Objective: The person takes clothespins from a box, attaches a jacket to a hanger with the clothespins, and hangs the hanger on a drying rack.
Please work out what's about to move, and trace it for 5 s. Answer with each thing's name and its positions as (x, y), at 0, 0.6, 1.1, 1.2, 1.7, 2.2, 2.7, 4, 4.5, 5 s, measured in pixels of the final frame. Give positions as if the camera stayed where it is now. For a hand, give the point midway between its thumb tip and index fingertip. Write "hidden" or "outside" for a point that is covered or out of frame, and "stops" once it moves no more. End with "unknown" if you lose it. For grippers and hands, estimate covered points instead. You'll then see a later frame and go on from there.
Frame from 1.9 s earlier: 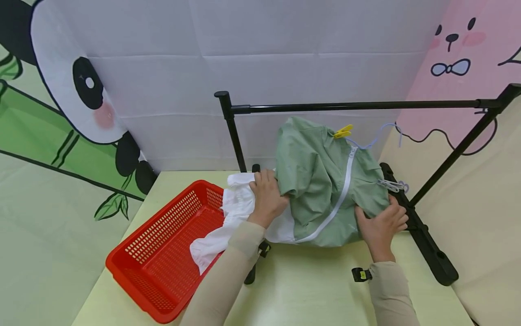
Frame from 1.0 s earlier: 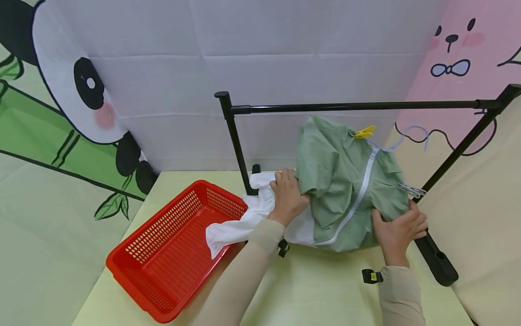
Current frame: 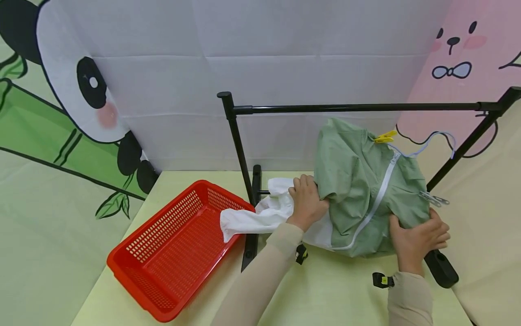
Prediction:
green and white jacket pinned to a blue hanger: (360, 193) (369, 196) (377, 198) (378, 198) (383, 200) (379, 201) (374, 202) (358, 208) (349, 212) (341, 216)
left hand: (311, 192) (321, 197) (331, 201) (333, 201) (341, 203) (336, 206) (331, 209) (306, 197) (301, 187) (290, 180)
right hand: (407, 210) (414, 216) (418, 218) (419, 218) (424, 220) (422, 220) (419, 220) (406, 221) (398, 220) (388, 221)

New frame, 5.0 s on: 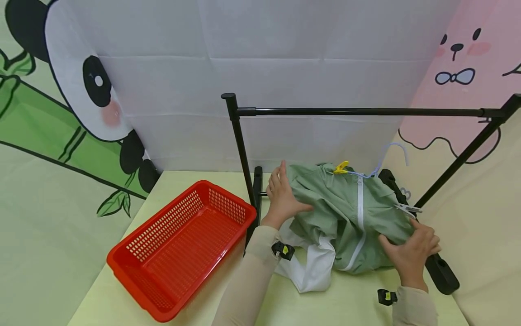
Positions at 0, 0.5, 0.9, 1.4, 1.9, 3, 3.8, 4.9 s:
green and white jacket pinned to a blue hanger: (342, 219) (339, 220) (336, 221) (334, 222) (333, 222) (332, 223) (330, 225) (325, 227)
left hand: (291, 182) (288, 181) (286, 184) (286, 188) (286, 192) (288, 202) (288, 206) (279, 205)
right hand: (389, 225) (384, 224) (381, 223) (377, 223) (376, 223) (375, 224) (373, 225) (367, 225)

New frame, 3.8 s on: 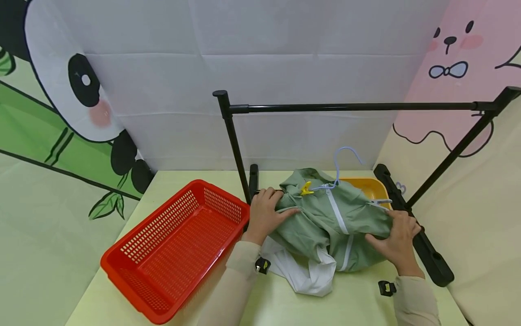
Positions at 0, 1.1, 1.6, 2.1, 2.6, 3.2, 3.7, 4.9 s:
left hand: (284, 204) (275, 203) (273, 202) (272, 201) (269, 200) (266, 199) (263, 198) (259, 196)
right hand: (369, 221) (363, 222) (362, 221) (360, 218) (359, 215) (362, 209) (371, 204) (396, 192)

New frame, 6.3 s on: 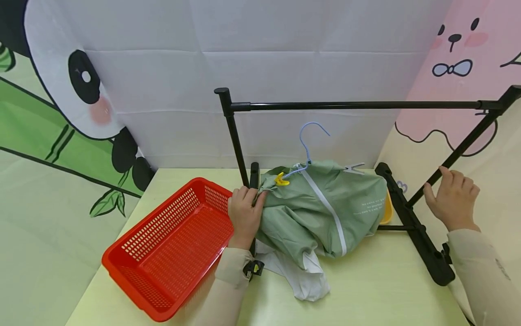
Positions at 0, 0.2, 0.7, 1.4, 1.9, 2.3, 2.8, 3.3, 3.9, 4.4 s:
green and white jacket pinned to a blue hanger: (315, 215) (315, 215) (315, 214) (312, 212) (310, 210) (309, 209) (309, 207) (308, 205) (306, 202) (305, 200)
left hand: (256, 193) (256, 193) (255, 193) (253, 192) (250, 191) (249, 189) (248, 187) (246, 186) (243, 183) (242, 182)
right hand: (427, 177) (431, 173) (444, 161) (447, 154) stops

